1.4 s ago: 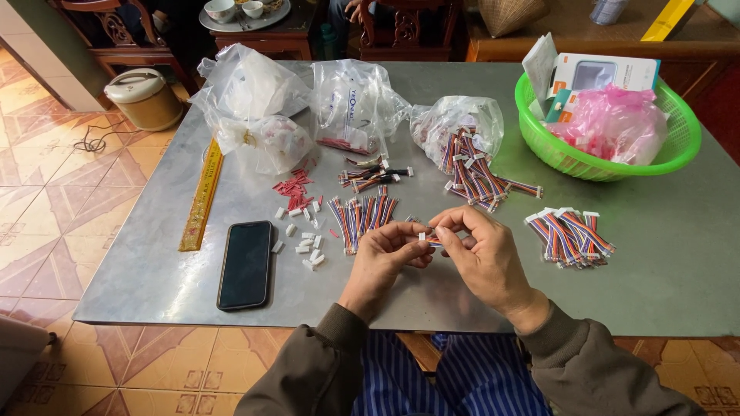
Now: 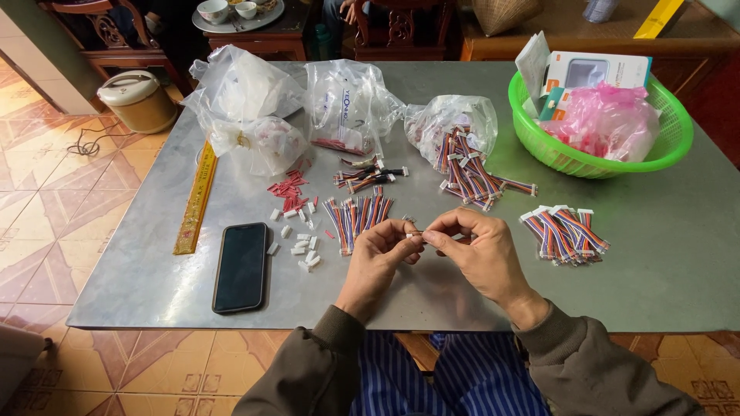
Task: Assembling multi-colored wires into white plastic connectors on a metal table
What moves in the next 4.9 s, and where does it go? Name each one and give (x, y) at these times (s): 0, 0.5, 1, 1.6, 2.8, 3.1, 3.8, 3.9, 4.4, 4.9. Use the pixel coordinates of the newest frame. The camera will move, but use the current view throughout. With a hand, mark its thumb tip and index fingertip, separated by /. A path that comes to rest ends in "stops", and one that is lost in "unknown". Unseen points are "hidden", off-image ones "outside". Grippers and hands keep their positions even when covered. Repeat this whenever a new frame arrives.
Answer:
right hand: (428, 234)/(429, 234) (430, 239)/(433, 244) (438, 239)/(440, 245) (440, 241)/(441, 248) (438, 238)/(440, 245) (439, 241)/(440, 246) (438, 240)/(439, 244) (437, 239)/(438, 244) (434, 236)/(436, 241) (432, 232)/(433, 238)

